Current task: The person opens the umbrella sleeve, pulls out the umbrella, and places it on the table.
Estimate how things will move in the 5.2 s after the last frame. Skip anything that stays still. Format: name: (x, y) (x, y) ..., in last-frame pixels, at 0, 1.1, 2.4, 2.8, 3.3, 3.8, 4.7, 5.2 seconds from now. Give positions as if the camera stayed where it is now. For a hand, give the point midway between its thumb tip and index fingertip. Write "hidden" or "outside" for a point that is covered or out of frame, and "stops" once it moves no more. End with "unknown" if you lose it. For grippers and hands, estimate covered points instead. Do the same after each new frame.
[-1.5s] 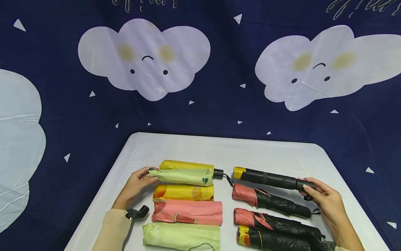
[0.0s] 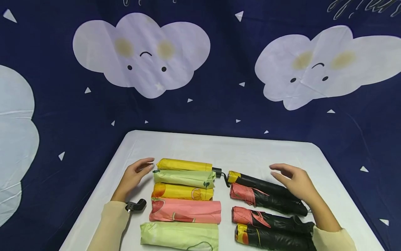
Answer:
plain yellow umbrella sleeve: (185, 165) (185, 166) (185, 157) (192, 153) (210, 154) (219, 162) (208, 161) (201, 159)
black folded umbrella with yellow patterned tip: (216, 172) (216, 171) (218, 164) (228, 158) (250, 160) (261, 167) (256, 167) (256, 167)
left hand: (153, 163) (164, 162) (163, 153) (169, 151) (182, 152) (196, 158) (186, 157) (179, 155)
right hand: (271, 171) (216, 170) (218, 164) (230, 159) (250, 159) (259, 167) (266, 168) (271, 168)

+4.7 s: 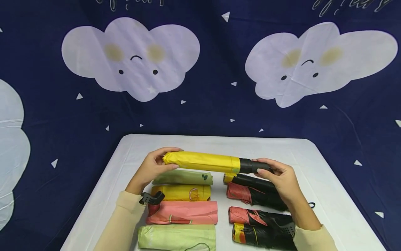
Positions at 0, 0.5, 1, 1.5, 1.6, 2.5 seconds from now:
plain yellow umbrella sleeve: (202, 162) (195, 160) (187, 158) (184, 158) (182, 158) (177, 160)
black folded umbrella with yellow patterned tip: (251, 166) (251, 166) (251, 165) (257, 167) (260, 167) (261, 170)
left hand: (179, 158) (172, 156) (165, 155) (162, 155) (161, 155) (159, 156)
right hand: (259, 166) (265, 166) (272, 166) (285, 169) (289, 171) (289, 174)

